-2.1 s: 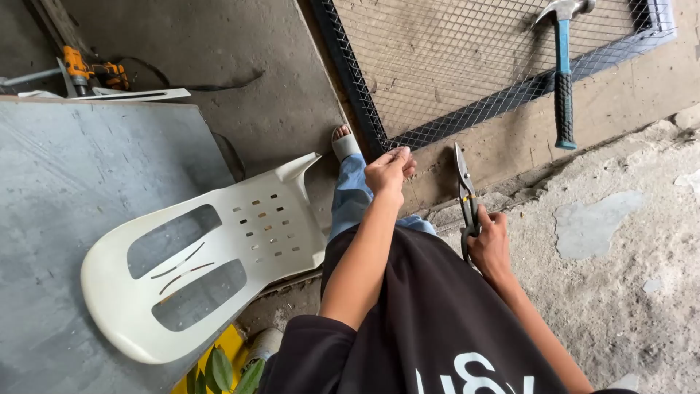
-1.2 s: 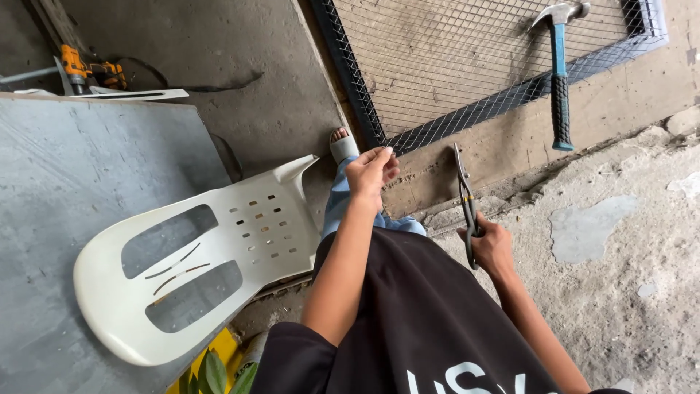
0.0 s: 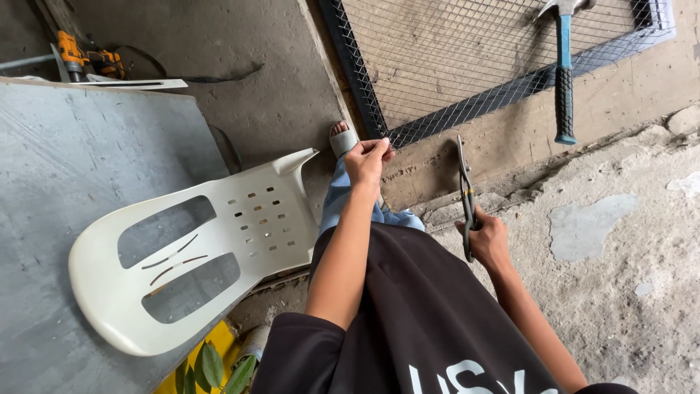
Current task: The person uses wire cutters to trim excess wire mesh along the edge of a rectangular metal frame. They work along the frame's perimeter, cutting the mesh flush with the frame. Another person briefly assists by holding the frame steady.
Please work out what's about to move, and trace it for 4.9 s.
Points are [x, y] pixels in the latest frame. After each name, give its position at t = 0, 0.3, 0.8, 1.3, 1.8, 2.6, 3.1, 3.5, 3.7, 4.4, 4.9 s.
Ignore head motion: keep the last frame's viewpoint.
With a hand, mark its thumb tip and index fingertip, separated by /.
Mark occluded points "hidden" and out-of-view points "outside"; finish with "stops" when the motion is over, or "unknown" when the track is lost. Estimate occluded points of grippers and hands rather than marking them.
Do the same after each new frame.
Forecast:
black-handled tin snips: [466, 196] [468, 196] [465, 193] [466, 196] [467, 196] [466, 192] [467, 192] [440, 222] [434, 215] [407, 194] [406, 193]
diamond wire mesh sheet: [476, 35] [477, 32] [468, 18] [470, 16] [472, 19] [479, 31] [482, 38] [479, 41] [478, 39] [474, 34] [472, 35]
left hand: [387, 139]/[383, 141] [376, 113]/[374, 117] [349, 61]/[350, 50] [354, 51]/[350, 53] [361, 60]/[350, 50] [402, 149]/[393, 148] [397, 147]/[394, 145] [387, 149]/[385, 140] [380, 147]/[384, 142] [380, 145]/[378, 132] [377, 103]/[378, 115]
right hand: [457, 227]/[469, 208] [456, 227]/[469, 209] [454, 229]/[468, 210] [455, 229]/[468, 212] [456, 230]/[470, 211] [446, 224]/[460, 216] [448, 220]/[462, 212] [440, 245]/[440, 252] [430, 242]/[434, 240] [407, 223]/[412, 242] [407, 215]/[410, 236]

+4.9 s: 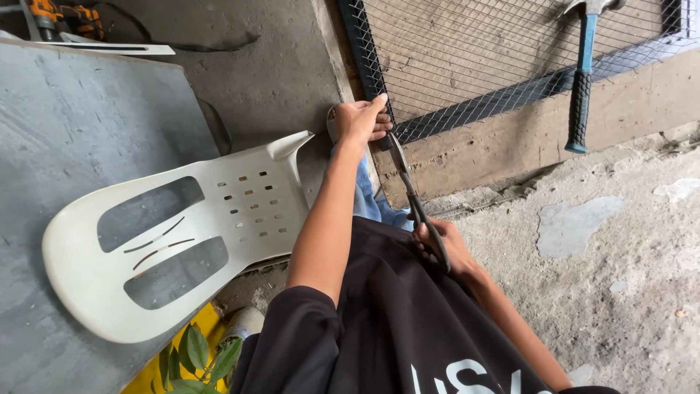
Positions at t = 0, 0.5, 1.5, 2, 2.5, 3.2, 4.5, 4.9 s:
black-handled tin snips: [412, 197] [416, 194] [416, 188] [412, 179] [411, 176] [412, 173] [410, 197] [412, 175]
left hand: [386, 97]/[386, 109] [394, 79]/[373, 86] [390, 86]/[384, 87] [388, 83]/[384, 85] [387, 80]/[382, 82] [387, 82]/[381, 85] [386, 82]/[381, 84] [383, 79]/[386, 87]
right hand: [413, 220]/[414, 241] [408, 225]/[419, 245] [415, 215]/[423, 241] [411, 194]/[410, 230] [410, 199]/[413, 235] [417, 197]/[416, 231] [407, 229]/[417, 241] [412, 201]/[418, 228]

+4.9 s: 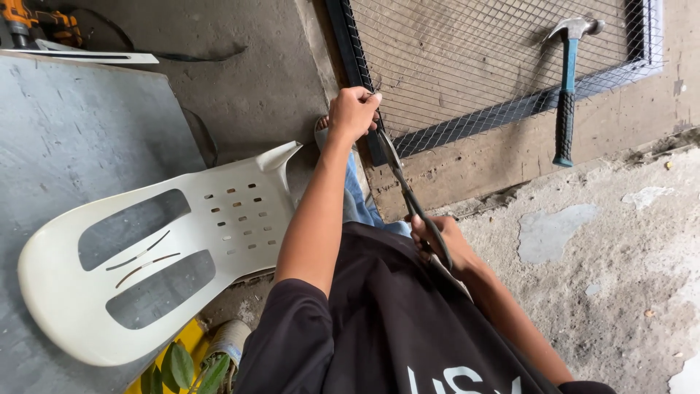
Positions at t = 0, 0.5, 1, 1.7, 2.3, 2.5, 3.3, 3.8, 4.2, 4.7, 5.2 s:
black-handled tin snips: [407, 192] [400, 176] [406, 174] [401, 171] [402, 174] [403, 175] [431, 225] [399, 162] [395, 156] [401, 163] [400, 166]
diamond wire mesh sheet: [483, 44] [481, 41] [479, 39] [479, 38] [479, 40] [480, 39] [478, 40] [474, 28] [475, 28] [483, 28] [482, 30]
left hand: [378, 98]/[380, 105] [374, 98]/[377, 102] [375, 96]/[376, 102] [374, 95]/[377, 104] [371, 99]/[378, 105] [371, 99]/[378, 105] [377, 95]/[380, 101] [376, 80]/[376, 84] stops
right hand: [407, 217]/[413, 243] [409, 199]/[402, 228] [414, 194]/[407, 227] [408, 190]/[402, 219] [409, 195]/[399, 211] [404, 196]/[397, 211] [438, 254]/[444, 273] [407, 173]/[409, 213] [408, 169]/[394, 207] [398, 175]/[401, 211] [396, 182]/[395, 210]

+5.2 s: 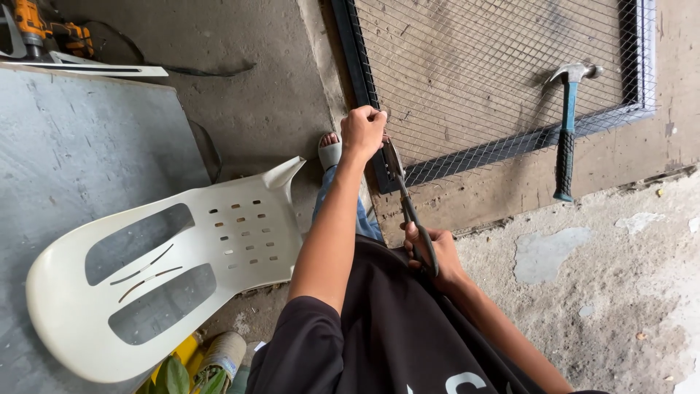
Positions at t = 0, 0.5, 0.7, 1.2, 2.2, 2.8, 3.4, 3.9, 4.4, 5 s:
black-handled tin snips: [407, 201] [406, 202] [407, 203] [407, 195] [403, 188] [403, 183] [392, 176] [400, 178] [399, 174] [396, 174]
diamond wire mesh sheet: [487, 77] [487, 79] [487, 80] [486, 77] [485, 74] [483, 72] [472, 53] [481, 66] [482, 66] [476, 65]
left hand: [382, 115]/[385, 119] [381, 116]/[384, 120] [382, 115]/[385, 120] [378, 116]/[385, 118] [389, 93]/[370, 91] [389, 93]/[387, 91] [380, 89]/[381, 89] [383, 91]/[381, 90] [381, 89]/[382, 88] [380, 76]/[380, 79]
right hand: [403, 217]/[401, 242] [401, 223]/[405, 245] [396, 227]/[409, 248] [411, 209]/[404, 237] [405, 205]/[398, 225] [406, 200]/[405, 233] [383, 198]/[386, 225] [397, 195]/[398, 224] [397, 188]/[401, 220] [390, 196]/[401, 221]

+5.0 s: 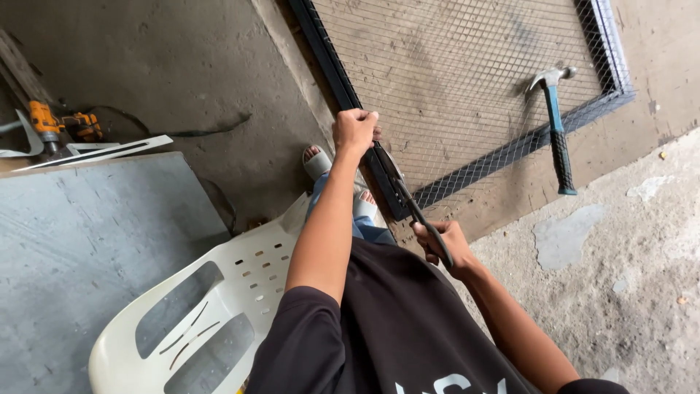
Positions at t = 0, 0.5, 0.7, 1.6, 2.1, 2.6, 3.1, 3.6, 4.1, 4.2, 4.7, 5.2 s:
black-handled tin snips: [410, 202] [406, 198] [405, 199] [406, 195] [408, 193] [406, 191] [402, 187] stops
left hand: [376, 116]/[376, 117] [374, 115]/[372, 116] [373, 115]/[372, 116] [374, 113]/[372, 115] [375, 113]/[374, 114] [374, 114]/[374, 117] [366, 103]/[368, 105] stops
right hand: [409, 224]/[423, 244] [406, 217]/[414, 243] [408, 217]/[415, 243] [404, 212]/[415, 239] [403, 209]/[414, 234] [403, 208]/[415, 230] [399, 215]/[416, 232] [399, 208]/[410, 227] [400, 216]/[415, 230] [400, 208]/[411, 227] [398, 204]/[410, 223] [396, 204]/[409, 223]

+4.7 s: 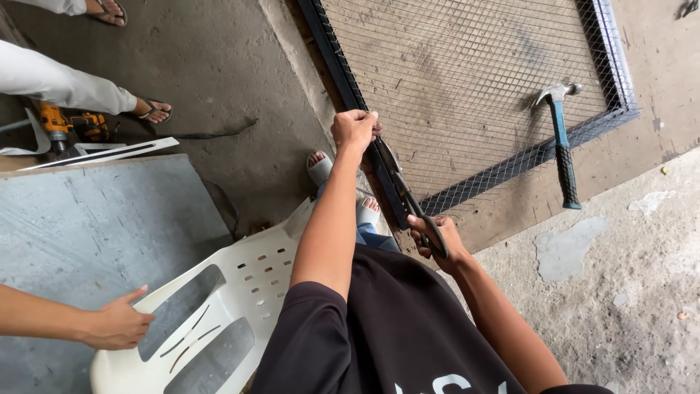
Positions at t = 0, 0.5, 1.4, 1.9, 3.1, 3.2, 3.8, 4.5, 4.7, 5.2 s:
black-handled tin snips: [408, 195] [407, 194] [415, 236] [412, 186] [414, 177] [409, 180] [403, 173] [400, 165] [398, 170] [398, 158]
left hand: [375, 116]/[376, 119] [376, 117]/[377, 118] [375, 113]/[374, 112] [374, 110]/[375, 111] [367, 87]/[367, 88] [367, 86]/[366, 87] [367, 85]/[366, 86] [366, 85]/[361, 81] [365, 80]/[365, 80] [364, 79]/[364, 82]
right hand: [404, 215]/[416, 234] [403, 215]/[414, 234] [415, 262]/[427, 278] [419, 200]/[427, 231] [414, 195]/[423, 220] [411, 199]/[421, 222] [404, 198]/[420, 216] [401, 187]/[415, 209] [394, 191]/[410, 210] [401, 172]/[409, 203]

